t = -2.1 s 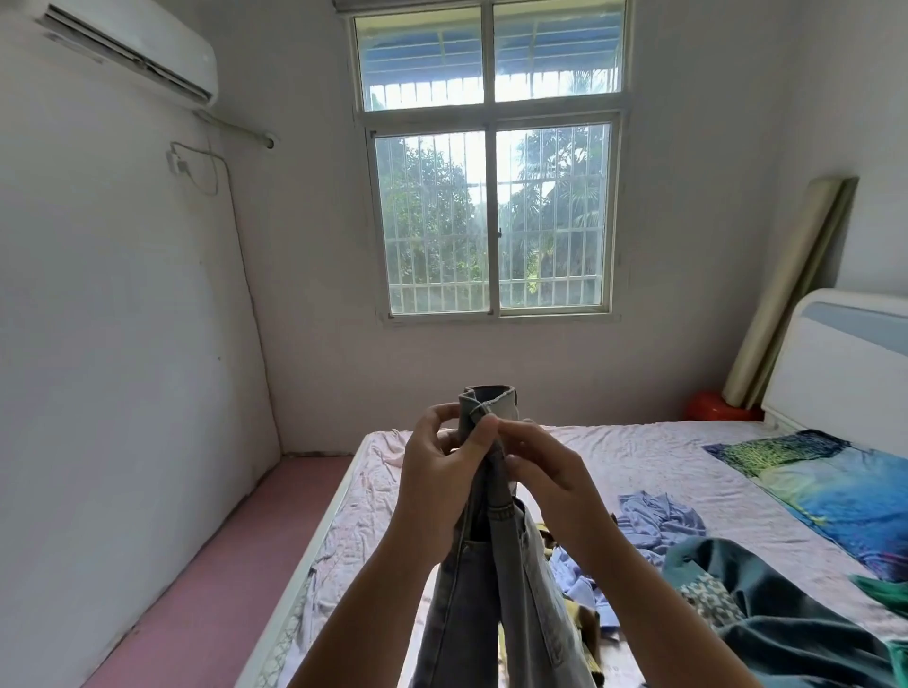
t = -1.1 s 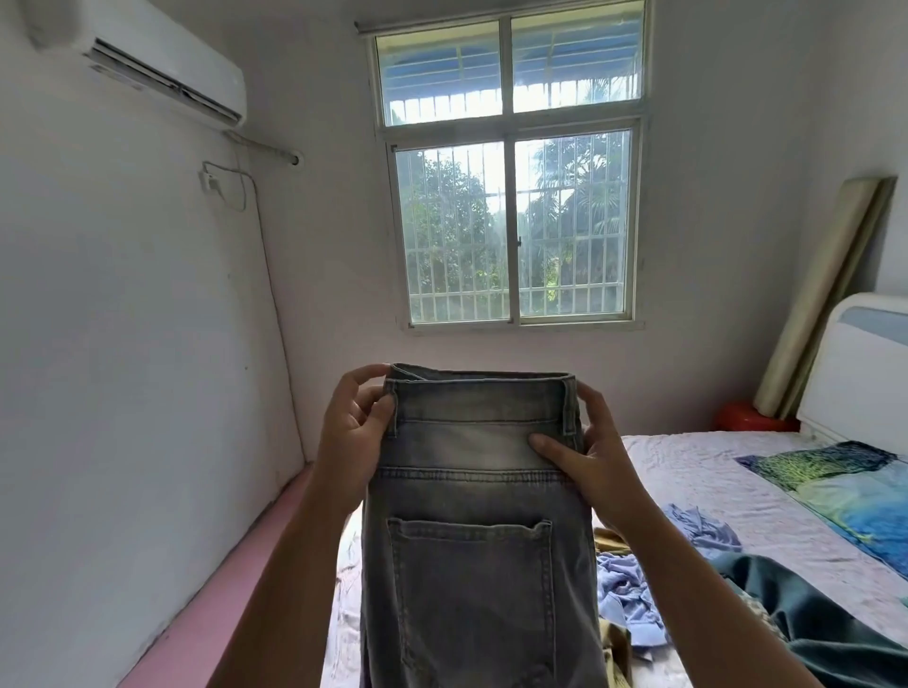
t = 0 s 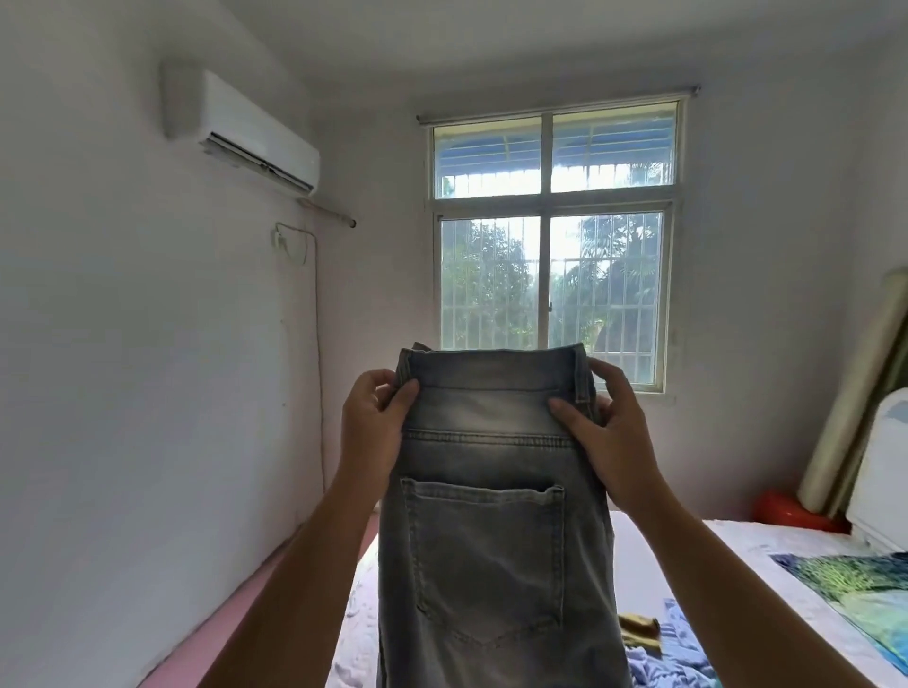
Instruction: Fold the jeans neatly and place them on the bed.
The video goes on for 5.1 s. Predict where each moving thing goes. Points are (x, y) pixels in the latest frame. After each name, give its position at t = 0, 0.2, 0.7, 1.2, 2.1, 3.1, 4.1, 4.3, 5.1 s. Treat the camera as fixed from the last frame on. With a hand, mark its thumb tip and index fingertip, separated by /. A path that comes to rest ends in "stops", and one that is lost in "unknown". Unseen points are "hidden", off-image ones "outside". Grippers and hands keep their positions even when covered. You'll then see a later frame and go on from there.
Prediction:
light blue jeans: (497, 525) (496, 604) hidden outside outside outside outside outside outside
left hand: (411, 375)/(404, 373) (393, 408)/(381, 406) outside outside outside outside outside outside outside
right hand: (548, 401)/(569, 360) (556, 436)/(581, 387) unknown

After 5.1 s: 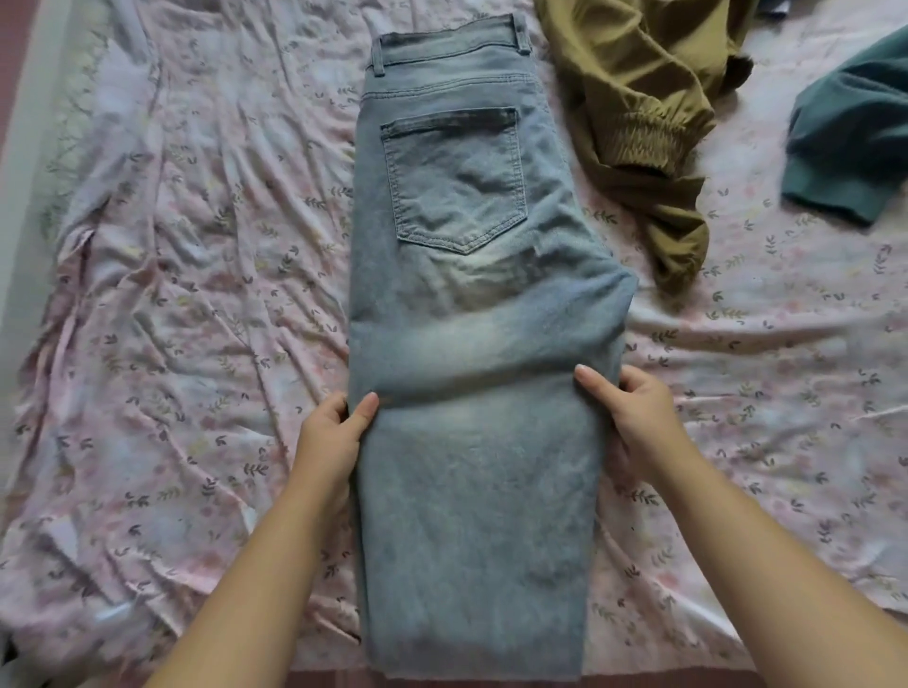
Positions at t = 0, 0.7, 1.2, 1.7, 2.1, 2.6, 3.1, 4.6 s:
light blue jeans: (482, 362) (478, 342) (481, 379) (477, 405) (480, 478) (481, 548) (478, 603) (483, 355)
left hand: (377, 394)/(383, 397) (388, 553)/(400, 559) outside outside outside outside outside (397, 513)/(387, 505)
right hand: (572, 365)/(572, 375) (546, 559)/(536, 551) outside/(550, 681) outside outside outside outside (529, 496)/(546, 476)

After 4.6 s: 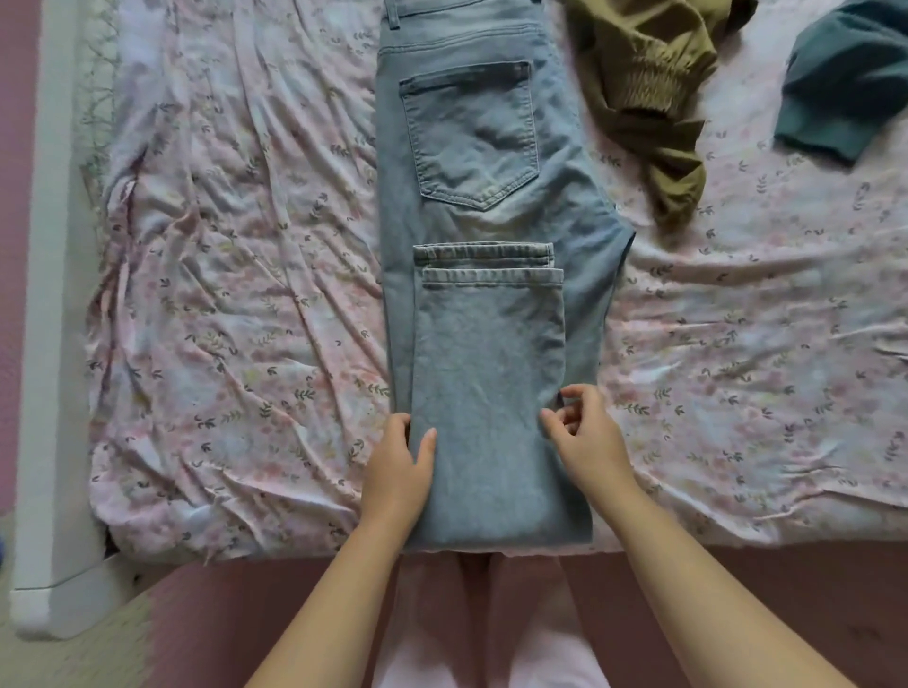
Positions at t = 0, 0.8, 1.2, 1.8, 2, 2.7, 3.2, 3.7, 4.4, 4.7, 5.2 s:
light blue jeans: (494, 298) (495, 287) (496, 288) (496, 288) (494, 297) (509, 469) (501, 498) (478, 389) (480, 339) (468, 337) (468, 337)
left hand: (431, 424)/(421, 419) (414, 378)/(414, 385) (452, 429)/(441, 397) (437, 513)/(423, 469) (436, 512)/(428, 475) outside outside (365, 337)/(361, 318) (394, 291)/(372, 267) (431, 307)/(417, 262) (443, 419)/(435, 377)
right hand: (542, 408)/(556, 393) (561, 338)/(561, 340) (533, 420)/(542, 388) (566, 497)/(582, 460) (555, 510)/(578, 464) outside outside (545, 306)/(550, 283) (535, 251)/(539, 237) (466, 300)/(463, 248) (501, 410)/(495, 366)

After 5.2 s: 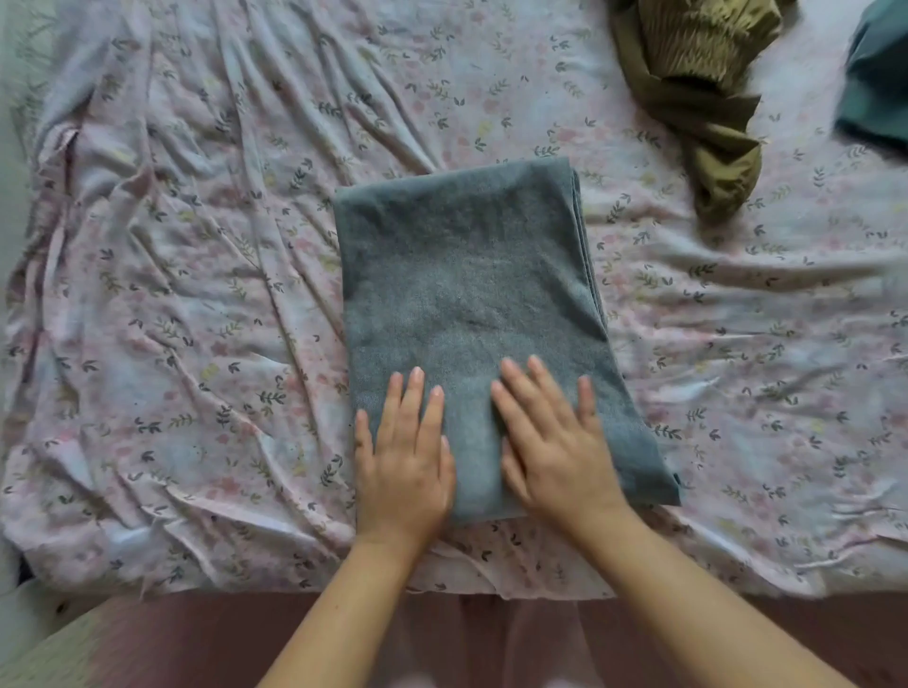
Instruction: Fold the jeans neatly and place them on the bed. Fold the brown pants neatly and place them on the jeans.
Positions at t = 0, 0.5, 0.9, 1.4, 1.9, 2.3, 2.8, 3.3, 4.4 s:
light blue jeans: (482, 333) (479, 355) (450, 354) (348, 324) (327, 273) (327, 273) (327, 273) (327, 273) hidden
olive brown pants: (695, 78) (695, 78) (695, 78) (695, 78) (695, 78) (695, 78) outside hidden hidden
left hand: (438, 434)/(430, 384) (398, 390)/(378, 336) (355, 355)/(339, 287) (247, 362)/(231, 331) (683, 285)/(667, 265) (762, 112)/(737, 64) (731, 41)/(733, 39) unknown
right hand: (509, 427)/(504, 373) (555, 395)/(576, 313) (532, 382)/(547, 300) (465, 367)/(460, 319) (876, 317)/(877, 293) outside (861, 118)/(882, 81) unknown

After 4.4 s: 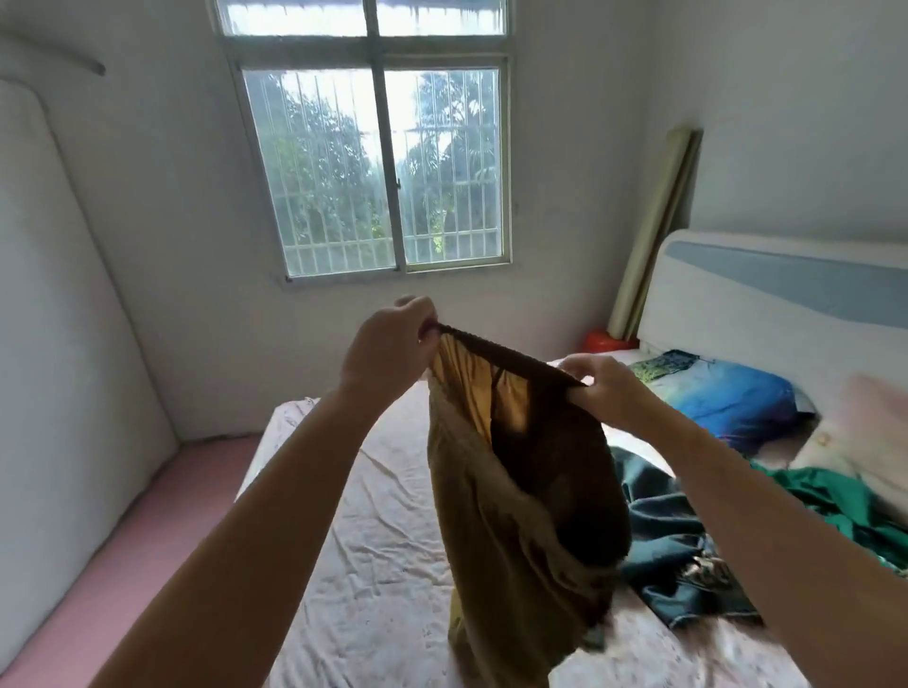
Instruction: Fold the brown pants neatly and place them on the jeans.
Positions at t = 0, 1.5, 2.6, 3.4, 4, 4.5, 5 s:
olive brown pants: (525, 496) (481, 471) (447, 480) (384, 405) (397, 419) (440, 426) (438, 448)
left hand: (430, 322)/(428, 326) (391, 471)/(388, 465) (328, 378)/(315, 381) (209, 211)/(230, 211) (292, 278)/(274, 266) (290, 329)/(262, 317) (327, 358)/(328, 344)
right hand: (566, 392)/(551, 383) (483, 277)/(486, 279) (560, 299)/(567, 303) (494, 227)/(484, 207) (530, 235)/(531, 237) (570, 230)/(562, 251) (529, 284)/(543, 286)

